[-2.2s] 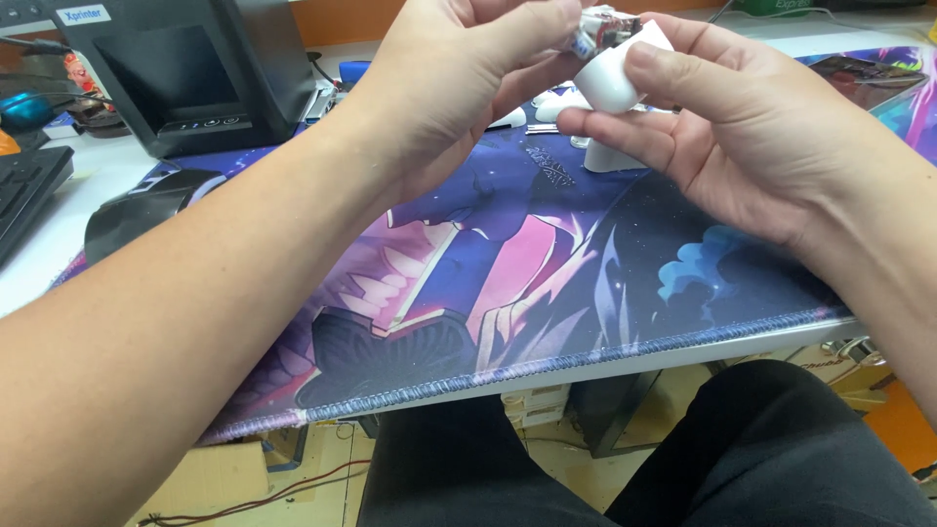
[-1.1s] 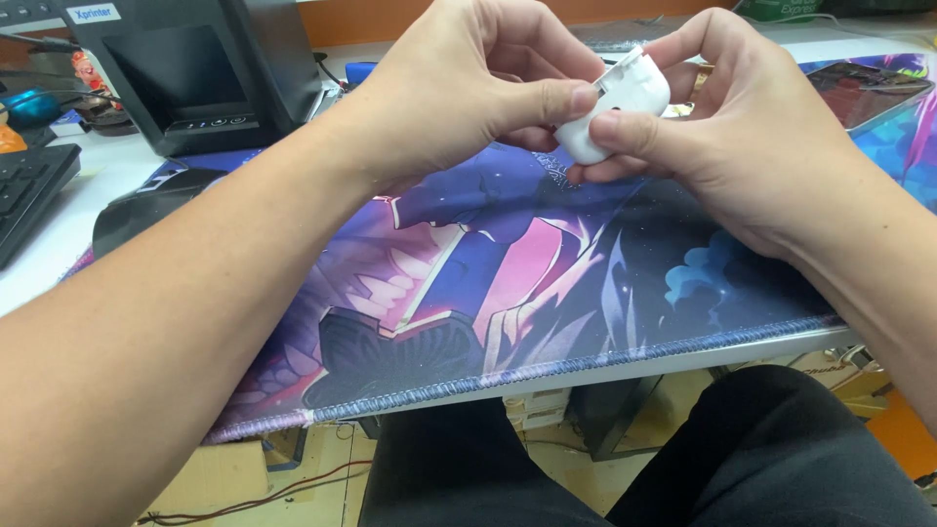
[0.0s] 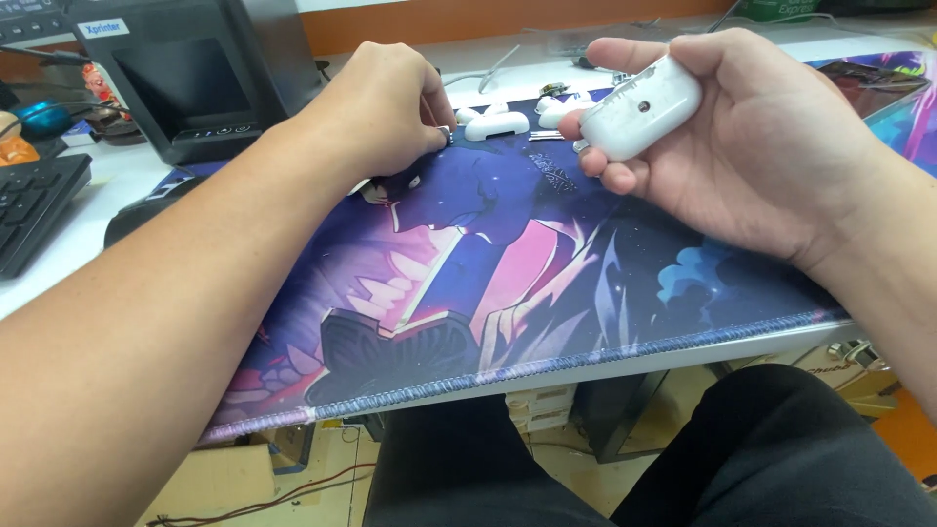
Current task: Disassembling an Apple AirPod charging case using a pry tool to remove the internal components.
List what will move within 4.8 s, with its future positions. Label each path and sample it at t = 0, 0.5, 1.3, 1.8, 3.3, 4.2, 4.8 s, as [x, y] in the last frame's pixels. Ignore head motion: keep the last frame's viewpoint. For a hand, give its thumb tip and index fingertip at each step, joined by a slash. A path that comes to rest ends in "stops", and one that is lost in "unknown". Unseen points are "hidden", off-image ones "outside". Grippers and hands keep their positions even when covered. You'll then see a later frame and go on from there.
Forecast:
white charging case body with round rear hole: [641, 108] [632, 117] [617, 143] [617, 151] [691, 114] [627, 106] [637, 105]
small metal lid hinge: [445, 136] [571, 81] [596, 116] [591, 139] [657, 103] [625, 57] [656, 38]
white lid liner with blue mark: [467, 116] hidden hidden hidden hidden [471, 117] [638, 70]
left hand: [441, 140]/[449, 138] [560, 77]/[583, 51] [584, 105]/[615, 99] [607, 135]/[609, 148] [657, 80]/[660, 78] [447, 124]/[461, 136] [591, 60]/[610, 72]
right hand: [678, 52]/[590, 47] [646, 60]/[566, 74] [611, 80]/[545, 119] [599, 97]/[529, 124] [683, 11]/[634, 102] [641, 53]/[573, 80] [662, 25]/[578, 78]

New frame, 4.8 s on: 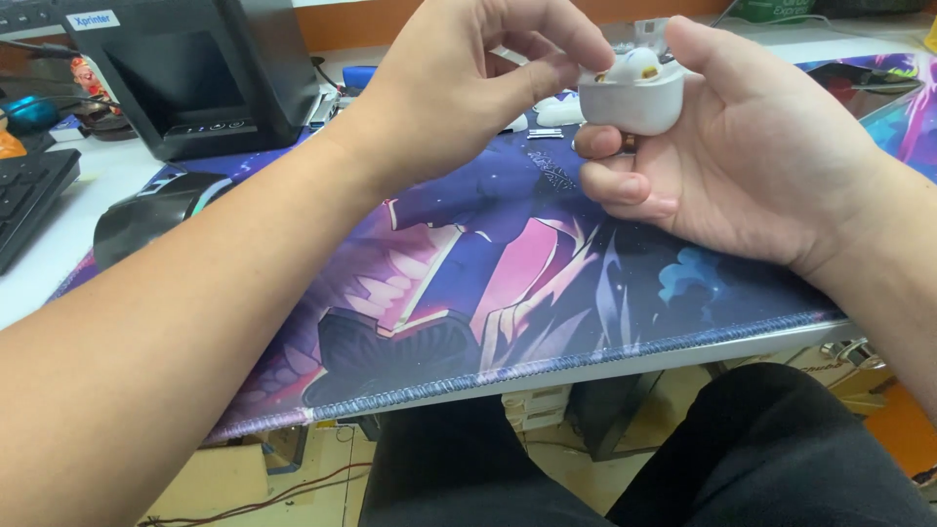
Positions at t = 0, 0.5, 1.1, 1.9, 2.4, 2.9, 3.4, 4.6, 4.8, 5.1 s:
white charging case body with round rear hole: [631, 102] [636, 120] [626, 131] [621, 103] [616, 114] [622, 158] [617, 168] [570, 159] [582, 168] [595, 174]
small metal lid hinge: [650, 35] [651, 46] [625, 97] [593, 88] [598, 93] [626, 131] [617, 140] hidden hidden hidden
white lid liner with blue mark: [632, 67] [643, 84] [601, 95] [599, 71] hidden hidden hidden [591, 106] [584, 118] [595, 127]
white outer lid with hinge notch: [515, 122] [515, 122] [515, 122] [576, 62] [581, 102] [598, 136] [596, 142] [595, 98] [583, 109] [594, 119]
left hand: [586, 56]/[605, 69] [603, 79]/[604, 28] [503, 81]/[543, 66] [581, 59]/[584, 28] [590, 154]/[602, 71] [596, 216]/[589, 113] [602, 139]/[631, 131] [590, 81]/[559, 142] [590, 90]/[562, 149] [598, 96]/[605, 145]
right hand: [657, 21]/[572, 74] [661, 1]/[593, 92] [611, 129]/[573, 120] [610, 88]/[608, 49] [603, 89]/[592, 74] [583, 183]/[568, 105] [569, 170]/[531, 73] [596, 108]/[569, 98] [592, 100]/[565, 123] [601, 102]/[575, 125]

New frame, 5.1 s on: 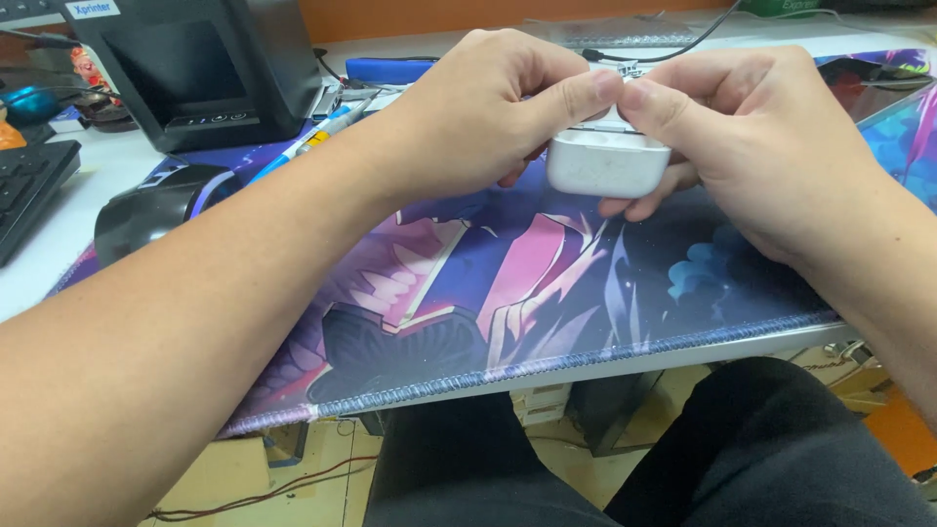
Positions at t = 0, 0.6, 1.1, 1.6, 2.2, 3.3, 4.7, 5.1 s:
white charging case body with round rear hole: [608, 165] [595, 120] [587, 122] [460, 117] hidden hidden hidden hidden
white lid liner with blue mark: [609, 117] [617, 69] hidden hidden hidden hidden hidden hidden
white outer lid with hinge notch: [609, 108] [617, 61] [581, 93] [455, 104] hidden hidden hidden hidden
empty white charging case shell: hidden hidden hidden hidden [643, 142] [668, 117] [662, 111] [657, 121]
white plastic inner frame: hidden hidden hidden hidden hidden [596, 185] [622, 78] [643, 96]
left hand: [614, 85]/[618, 136] [594, 42]/[590, 59] [607, 159]/[605, 87] [483, 121]/[460, 99] [557, 128]/[568, 114] [587, 200]/[584, 192] [606, 89]/[588, 89] [621, 127]/[638, 88]
right hand: [616, 91]/[587, 115] [595, 129]/[592, 52] [609, 102]/[615, 85] [586, 145]/[574, 161] [636, 156]/[618, 119] [667, 113]/[662, 67] [657, 116]/[665, 67] [650, 126]/[668, 77]

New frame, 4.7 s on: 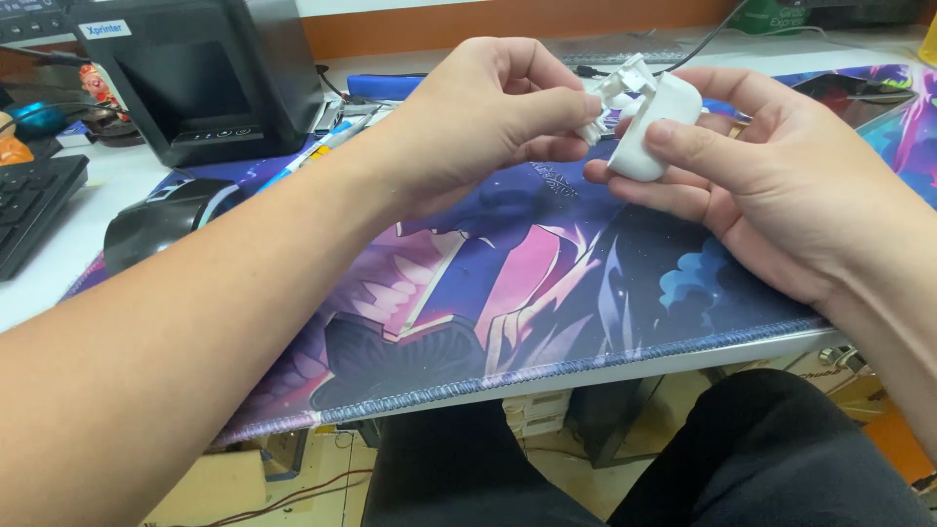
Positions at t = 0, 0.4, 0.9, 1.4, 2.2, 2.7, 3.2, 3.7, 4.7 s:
empty white charging case shell: [654, 127] [649, 137] [650, 166] [682, 181] [707, 175] [712, 171] [695, 179] stops
white plastic inner frame: [615, 97] [635, 114] [632, 119] [590, 171] [590, 171] [590, 169] [599, 96] [620, 108] [614, 113]
small green circuit board: hidden hidden hidden hidden [632, 90] [639, 120] [606, 149] stops
left hand: [600, 106]/[583, 107] [614, 144]/[630, 106] [609, 129]/[620, 109] [567, 101]/[576, 112] [621, 105]/[603, 88] [590, 163]/[570, 172] [600, 88]/[569, 109] [621, 107]/[592, 115] [619, 117]/[593, 128]
right hand: [650, 132]/[656, 86] [643, 141]/[659, 95] [636, 140]/[634, 128] [663, 141]/[654, 127] [660, 105]/[652, 101] [668, 96]/[666, 117] [623, 138]/[640, 141] [628, 124]/[648, 101] [629, 117]/[639, 92]

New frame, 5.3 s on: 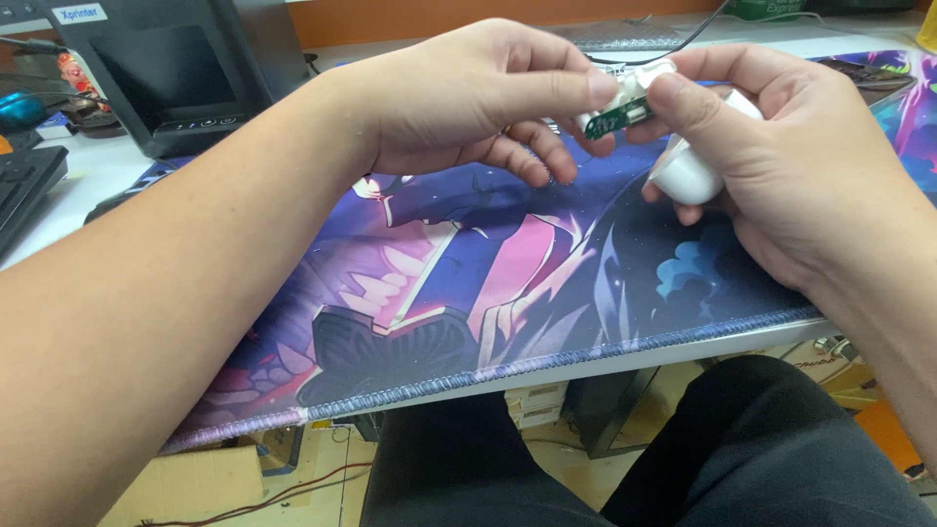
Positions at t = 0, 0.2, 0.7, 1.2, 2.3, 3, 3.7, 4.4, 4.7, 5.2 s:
empty white charging case shell: [700, 154] [698, 153] [687, 168] [685, 171] [704, 157] [697, 170] [694, 169] [686, 172] [688, 172] [695, 172]
white plastic inner frame: [627, 92] [627, 76] [626, 108] [632, 77] [558, 162] [569, 158] [612, 105] [595, 130] [596, 123] [608, 121]
small green circuit board: [616, 119] [617, 102] [594, 129] [605, 123] [644, 115] [628, 142] [616, 135] [603, 153] [604, 149] [613, 148]
slim silver battery: hidden hidden hidden hidden hidden hidden [600, 46] [592, 119] [593, 112] [614, 109]
left hand: [611, 97]/[612, 121] [602, 126]/[604, 91] [612, 86]/[594, 106] [628, 74]/[597, 82] [570, 148]/[568, 143] [580, 156]/[551, 164] [596, 34]/[589, 58] [601, 105]/[599, 131] [598, 92]/[591, 116] [614, 111]/[601, 120]
right hand: [648, 74]/[655, 77] [648, 82]/[666, 73] [619, 121]/[619, 100] [620, 118]/[645, 106] [654, 107]/[667, 104] [632, 124]/[625, 119] [624, 108]/[635, 125] [613, 127]/[626, 125] [611, 121]/[625, 128] [623, 120]/[635, 130]

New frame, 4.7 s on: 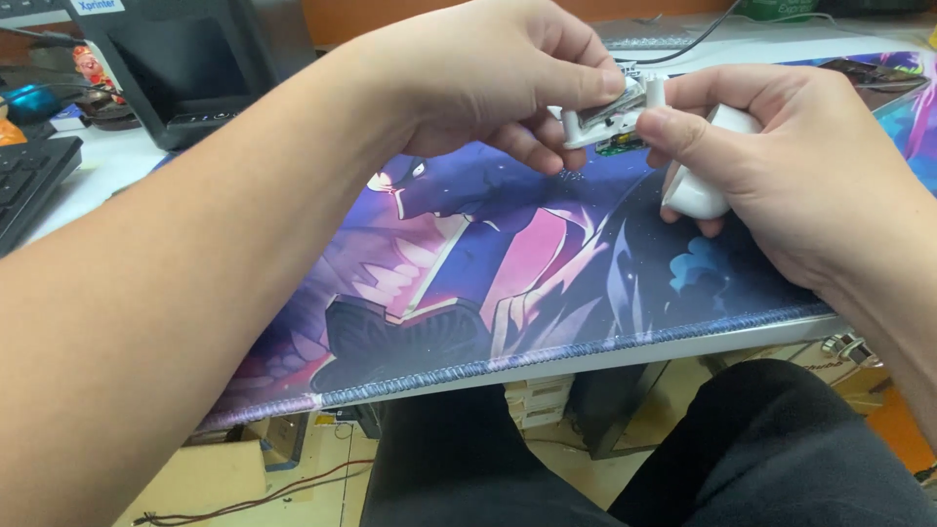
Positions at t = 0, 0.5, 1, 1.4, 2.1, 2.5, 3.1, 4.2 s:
empty white charging case shell: [707, 167] [715, 167] [709, 172] [704, 172] [728, 159] [717, 167] [712, 170] [722, 160]
white plastic inner frame: [615, 117] [627, 115] [624, 117] [624, 119] [643, 85] [637, 70] [651, 73] [652, 77]
small green circuit board: [622, 143] [632, 143] [626, 149] [619, 153] [648, 121] [633, 114] [626, 118] [656, 108]
slim silver battery: [612, 105] [633, 103] [632, 96] [631, 101] [641, 76] [636, 68] [658, 53] hidden
left hand: [618, 85]/[610, 110] [634, 104]/[620, 114] [621, 110]/[604, 119] [608, 121]/[597, 130] [602, 36]/[591, 102] [602, 57]/[607, 78] [632, 74]/[626, 68] [628, 94]/[618, 78]
right hand: [630, 115]/[643, 123] [643, 113]/[654, 124] [632, 117]/[646, 131] [631, 120]/[640, 135] [679, 79]/[667, 87] [652, 105]/[644, 104] [646, 111]/[646, 129] [660, 101]/[665, 40]

